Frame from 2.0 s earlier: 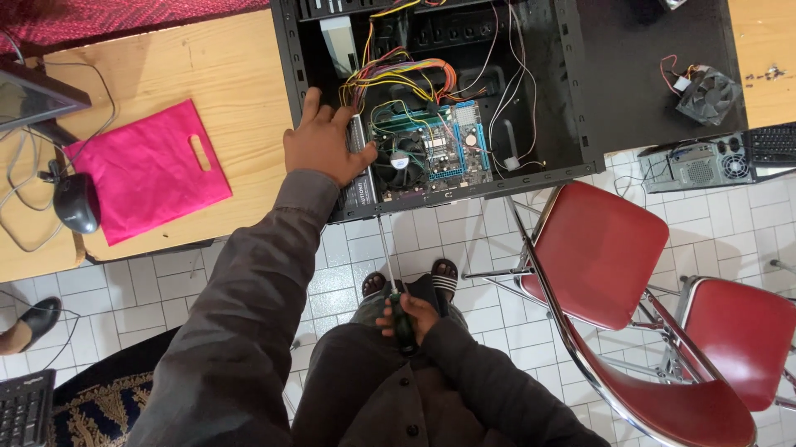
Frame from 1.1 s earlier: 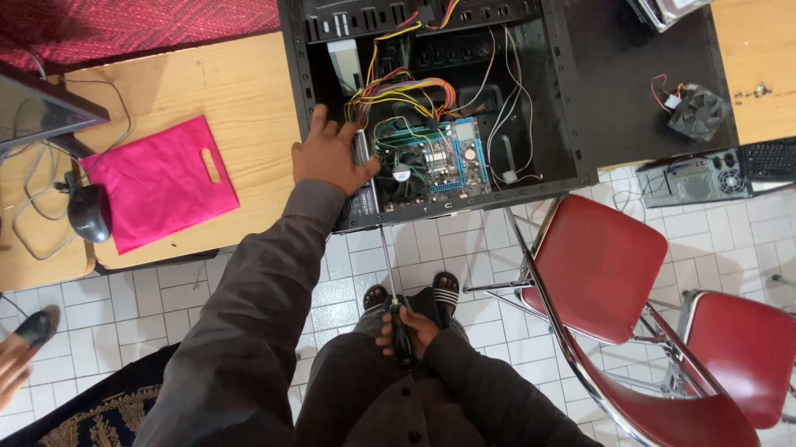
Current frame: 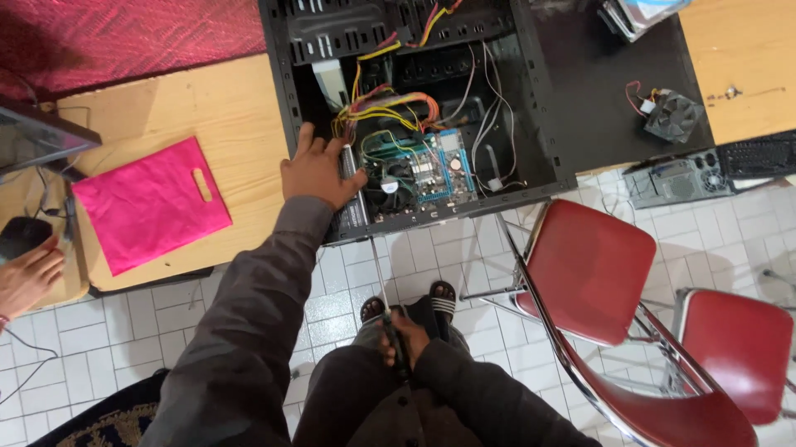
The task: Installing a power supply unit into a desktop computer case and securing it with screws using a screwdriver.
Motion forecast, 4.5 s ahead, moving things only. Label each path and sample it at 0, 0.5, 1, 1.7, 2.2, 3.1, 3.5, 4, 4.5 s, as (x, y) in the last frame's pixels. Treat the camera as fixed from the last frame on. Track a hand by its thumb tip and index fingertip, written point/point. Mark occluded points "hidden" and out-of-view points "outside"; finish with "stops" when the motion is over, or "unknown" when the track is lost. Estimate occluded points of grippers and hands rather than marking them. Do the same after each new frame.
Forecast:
right hand: (389, 306)/(381, 325) (398, 305)/(382, 319) (376, 316)/(386, 323) (384, 307)/(390, 310) (382, 314)/(384, 315) (384, 306)/(385, 308) (389, 299)/(385, 304) (393, 296)/(393, 304) (387, 307)/(382, 294)

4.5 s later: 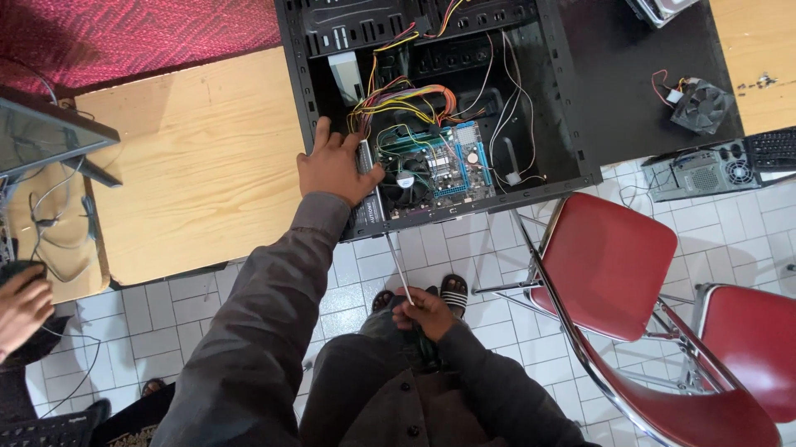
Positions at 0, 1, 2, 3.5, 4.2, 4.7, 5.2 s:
long screwdriver with dark green handle: (414, 313) (424, 297) (398, 308) (776, 143) (772, 120) stops
left hand: (379, 166)/(361, 139) (380, 169)/(359, 139) (381, 169)/(361, 140) (372, 172)/(352, 153) (368, 177)/(347, 159) stops
right hand: (402, 305)/(397, 292) (413, 298)/(413, 299) (398, 290)/(389, 317) (757, 159)/(776, 143) (760, 134)/(772, 119) stops

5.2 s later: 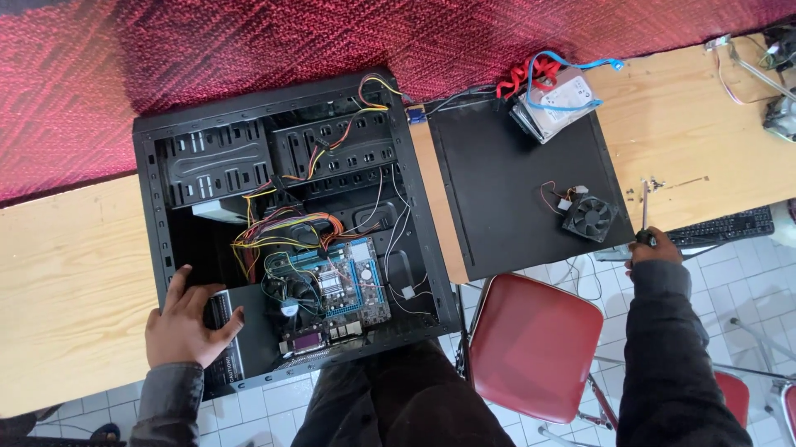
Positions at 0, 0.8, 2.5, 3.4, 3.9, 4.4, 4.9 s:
long screwdriver with dark green handle: (644, 232) (650, 228) hidden (658, 160) (602, 228) (448, 413) outside
left hand: (239, 311)/(222, 290) (239, 312)/(222, 290) (243, 307)/(227, 286) (232, 324)/(213, 303) (239, 309)/(219, 288) (222, 370)/(233, 369) outside

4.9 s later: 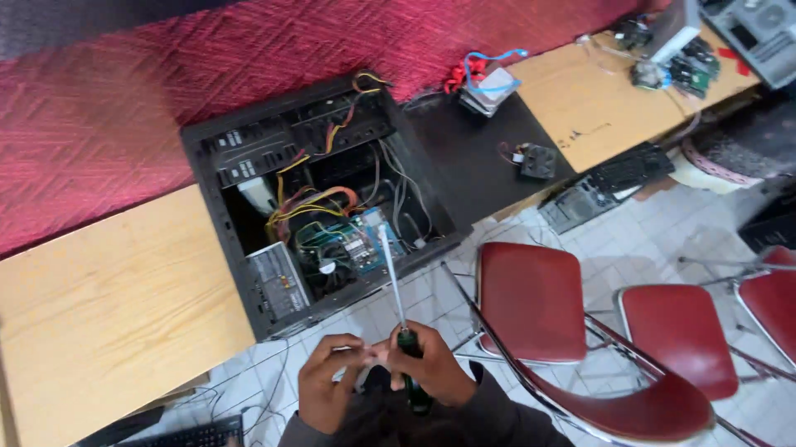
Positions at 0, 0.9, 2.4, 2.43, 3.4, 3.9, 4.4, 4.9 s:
long screwdriver with dark green handle: (404, 333) (412, 361) (337, 411) (335, 411) (332, 416) (327, 410) (321, 407) (321, 407)
left hand: (364, 356)/(371, 348) (324, 355)/(321, 339) (298, 353)/(298, 350) (299, 353)/(298, 349) (297, 347)/(300, 341) (295, 346)/(296, 343) (292, 344)/(293, 341) (292, 339)/(293, 337)
right hand: (386, 350)/(390, 351) (428, 369)/(406, 345) (336, 403)/(325, 412) (334, 404)/(322, 414) (323, 402)/(317, 413) (322, 405)/(320, 410) (323, 407)/(328, 410) (326, 407)/(321, 413)

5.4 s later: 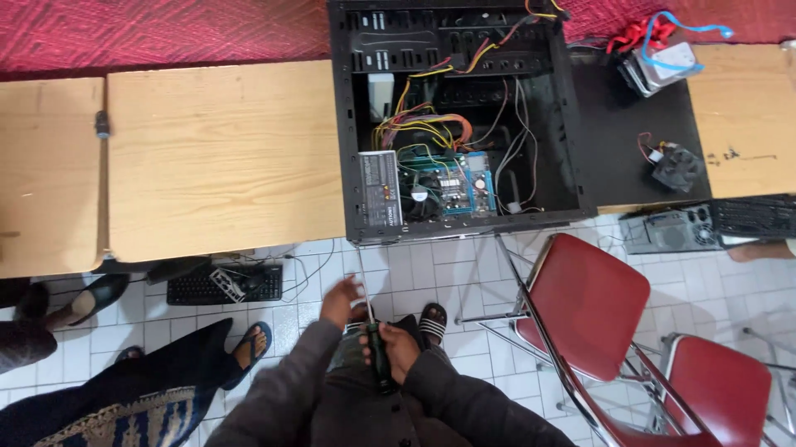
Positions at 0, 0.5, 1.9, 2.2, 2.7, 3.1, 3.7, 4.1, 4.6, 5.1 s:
left hand: (353, 282)/(357, 275) (379, 368)/(371, 339) (380, 199)/(394, 179) stops
right hand: (377, 323)/(364, 327) (365, 321)/(355, 321) (387, 321)/(381, 323) (373, 332)/(383, 327) (368, 327)/(363, 330) (366, 330)/(365, 333) (366, 332)/(366, 330) (362, 330)/(350, 330) (345, 341)/(365, 341) (349, 329)/(360, 338)

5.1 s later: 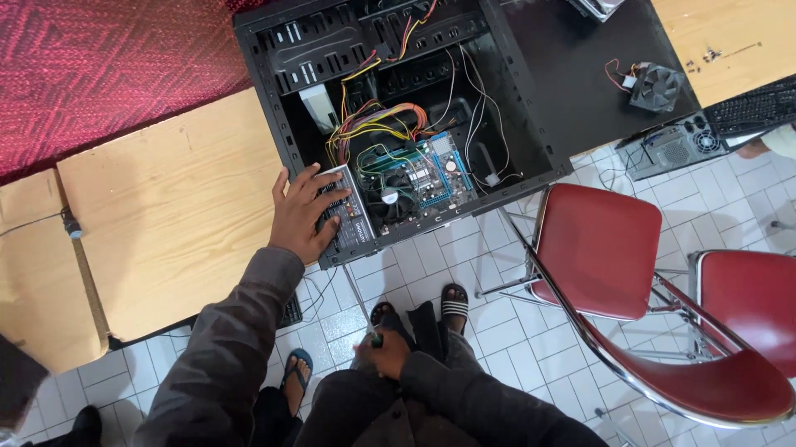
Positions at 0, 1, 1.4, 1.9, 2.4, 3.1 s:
long screwdriver with dark green handle: (374, 337) (375, 341) (386, 335) (540, 303) (552, 223) (570, 93)
left hand: (338, 217)/(350, 195) (334, 219)/(348, 199) (335, 217)/(347, 204) (336, 217)/(346, 204) (333, 216)/(340, 202) (326, 163)/(308, 142)
right hand: (355, 346)/(369, 352) (355, 353)/(376, 354) (371, 356)/(384, 349) (542, 309)/(530, 294) unknown

